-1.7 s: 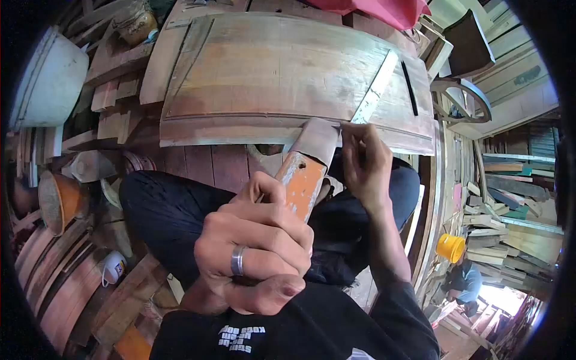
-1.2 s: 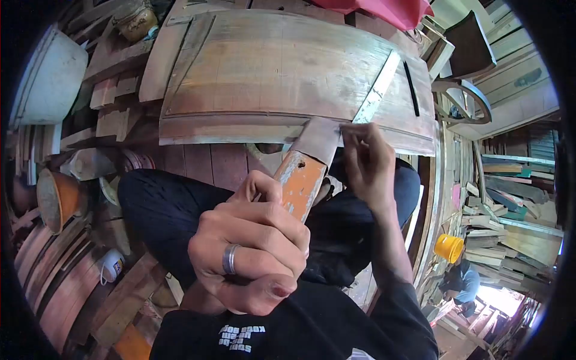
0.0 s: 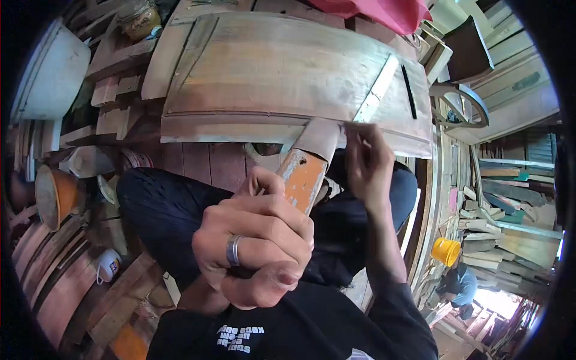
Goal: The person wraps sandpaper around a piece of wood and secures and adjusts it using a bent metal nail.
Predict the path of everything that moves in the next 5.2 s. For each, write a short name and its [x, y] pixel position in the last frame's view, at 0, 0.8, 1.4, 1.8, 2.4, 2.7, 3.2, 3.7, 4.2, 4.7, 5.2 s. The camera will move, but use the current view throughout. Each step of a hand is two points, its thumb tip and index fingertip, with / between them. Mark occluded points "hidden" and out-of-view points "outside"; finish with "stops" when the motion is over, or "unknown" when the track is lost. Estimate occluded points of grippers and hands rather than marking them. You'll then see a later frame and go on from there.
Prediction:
orange wooden stick wrapped with sandpaper: [302, 173] [299, 170] [298, 169] [300, 171] [330, 172] [341, 173] [335, 172] [327, 170] stops
bent metal nail: [342, 128] [334, 129] [337, 125] [342, 125] [363, 122] [382, 134] [374, 123] [362, 119] [334, 125] [362, 123] [360, 122]
left hand: [299, 272]/[286, 272] [297, 278]/[283, 276] [297, 274]/[284, 275] [301, 275]/[289, 275] [318, 283]/[304, 283] [341, 290]/[306, 288] [322, 283]/[294, 288] [310, 280]/[283, 289] [309, 282]/[282, 288] [307, 282]/[283, 287] [309, 282]/[286, 288]
right hand: [349, 139]/[346, 130] [345, 138]/[342, 127] [345, 134]/[343, 121] [355, 135]/[352, 126] [385, 103]/[371, 99] [387, 110]/[369, 110] [369, 111]/[358, 100] [359, 118]/[350, 96] [358, 113]/[348, 94] [362, 112]/[355, 91] [373, 111]/[361, 96]

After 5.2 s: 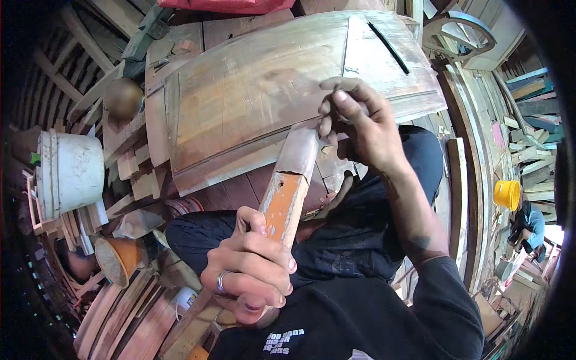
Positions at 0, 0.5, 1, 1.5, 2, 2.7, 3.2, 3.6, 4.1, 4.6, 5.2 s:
orange wooden stick wrapped with sandpaper: [285, 191] [287, 192] [286, 192] [293, 197] [279, 196] [263, 201] [261, 211] [261, 211] [266, 209] [267, 207] [253, 210]
bent metal nail: [333, 112] [344, 96] [341, 90] [319, 130] [314, 147] [316, 153] [319, 143] [324, 159] [318, 151] [318, 155] [305, 176]
left hand: [259, 304]/[274, 303] [262, 309]/[277, 302] [259, 307]/[274, 303] [303, 306]/[300, 297] [261, 310]/[274, 290] [225, 292]/[253, 290] [253, 290]/[259, 287] [254, 290]/[261, 288] [261, 291]/[264, 290] [264, 291]/[265, 288] [233, 288]/[249, 285]
right hand: [339, 95]/[322, 85] [353, 86]/[333, 83] [337, 99]/[324, 94] [328, 121]/[324, 119] [307, 132]/[328, 137] [321, 134]/[330, 142] [319, 130]/[328, 134] [330, 143]/[337, 151] [320, 144]/[326, 141] [319, 143]/[333, 151] [308, 166]/[321, 172]

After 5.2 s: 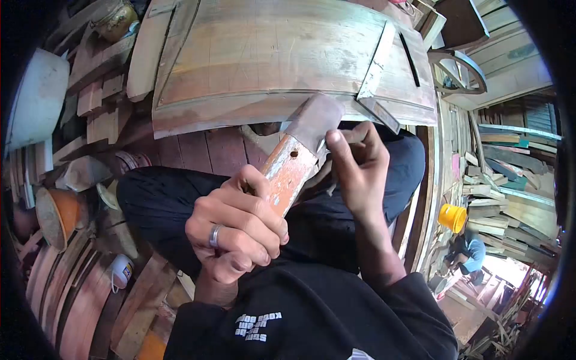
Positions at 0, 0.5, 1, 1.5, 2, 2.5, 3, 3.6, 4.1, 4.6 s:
orange wooden stick wrapped with sandpaper: [290, 163] [294, 163] [295, 162] [298, 162] [298, 161] [292, 157] [296, 157] [296, 155] [296, 155] [304, 163]
bent metal nail: [323, 144] [328, 139] [331, 130] [335, 115] [341, 110] [344, 112] [339, 111] [332, 119] [328, 121] [350, 118]
left hand: [258, 264]/[260, 260] [241, 258]/[264, 260] [230, 256]/[258, 260] [238, 256]/[260, 263] [232, 255]/[262, 258] [209, 246]/[246, 256] [225, 260]/[260, 260] [219, 254]/[255, 257] [218, 257]/[255, 259] [265, 268]/[284, 265]
right hand: [332, 135]/[338, 144] [338, 128]/[338, 134] [339, 121]/[342, 134] [343, 112]/[346, 123] [346, 105]/[347, 116] [356, 106]/[355, 111] [350, 107]/[352, 108] [343, 112]/[345, 121] [339, 116]/[344, 122] [360, 121]/[354, 113]

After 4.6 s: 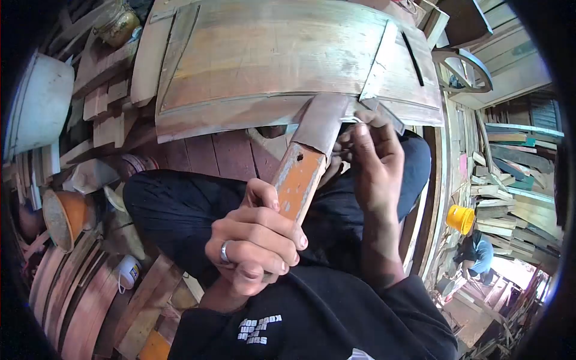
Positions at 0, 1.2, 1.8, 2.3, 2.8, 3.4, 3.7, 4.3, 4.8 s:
orange wooden stick wrapped with sandpaper: [301, 166] [286, 160] [288, 164] [287, 164] [290, 164] [283, 162] [286, 162] [287, 164] [288, 169]
bent metal nail: [351, 120] [328, 132] [337, 120] [329, 126] [321, 131] [345, 110] [336, 107] [338, 124] [342, 115]
left hand: [260, 271]/[281, 269] [206, 245]/[241, 259] [207, 248]/[239, 261] [208, 247]/[242, 256] [213, 248]/[245, 258] [198, 242]/[236, 252] [206, 250]/[241, 260] [208, 249]/[244, 259] [217, 252]/[248, 260]
right hand: [362, 123]/[355, 114] [339, 119]/[344, 126] [343, 106]/[352, 119] [335, 114]/[343, 126] [333, 115]/[340, 128] [355, 102]/[359, 115] [343, 98]/[346, 106] [350, 126]/[343, 113] [352, 110]/[350, 110]

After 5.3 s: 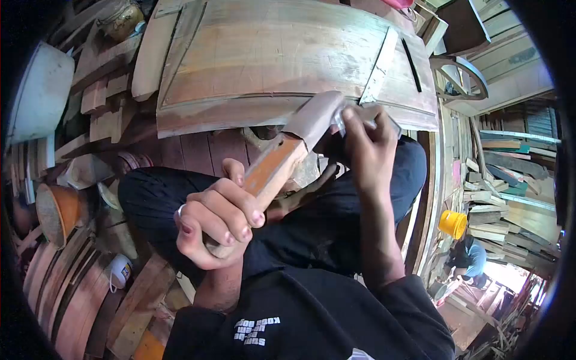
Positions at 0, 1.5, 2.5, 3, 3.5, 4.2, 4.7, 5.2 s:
orange wooden stick wrapped with sandpaper: [279, 157] [281, 162] [274, 161] [276, 159] [273, 157] [274, 154] [298, 167] [327, 126]
bent metal nail: [337, 118] [344, 103] [337, 97] [338, 106] [340, 111] [338, 92] [356, 99] [372, 73]
left hand: [186, 222]/[226, 240] [187, 224]/[227, 243] [185, 223]/[225, 241] [184, 224]/[226, 241] [183, 222]/[225, 241] [179, 215]/[221, 240] [278, 265]/[283, 259] [354, 235]/[339, 225]
right hand: [344, 113]/[348, 118] [353, 117]/[352, 122] [393, 104]/[368, 87] [406, 102]/[380, 118] [390, 98]/[369, 116] [403, 88]/[371, 114] [422, 81]/[404, 64] [460, 57]/[437, 94]

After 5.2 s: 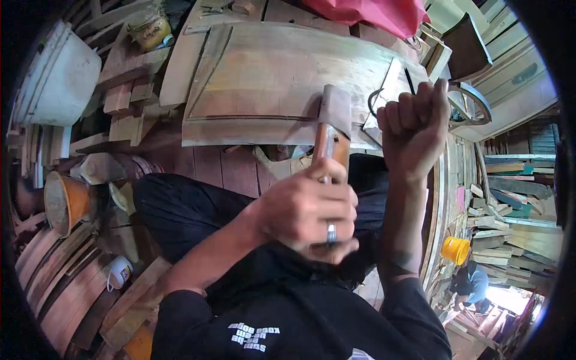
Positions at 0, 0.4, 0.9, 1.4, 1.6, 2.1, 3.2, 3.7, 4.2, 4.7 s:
orange wooden stick wrapped with sandpaper: [331, 146] [330, 124] [333, 123] [331, 121] [330, 122] [329, 124] [329, 120] [327, 120] [326, 120] [292, 126]
bent metal nail: [371, 102] [336, 92] [340, 97] [333, 82] [345, 105] [327, 82] hidden [356, 100] [353, 61] [342, 110]
left hand: [351, 242]/[338, 232] [346, 195]/[339, 189] [349, 196]/[339, 191] [347, 196]/[338, 191] [345, 191]/[336, 187] [345, 195]/[340, 189] [343, 199]/[340, 189] [346, 194]/[342, 188] [345, 192]/[338, 187] [310, 233]/[293, 213]
right hand: [447, 83]/[426, 118] [367, 58]/[366, 95] [369, 54]/[371, 84] [373, 44]/[367, 74] [390, 76]/[376, 105] [346, 36]/[346, 52] [342, 39]/[343, 50] [354, 88]/[357, 64] [349, 78]/[349, 70] [349, 96]/[346, 88]

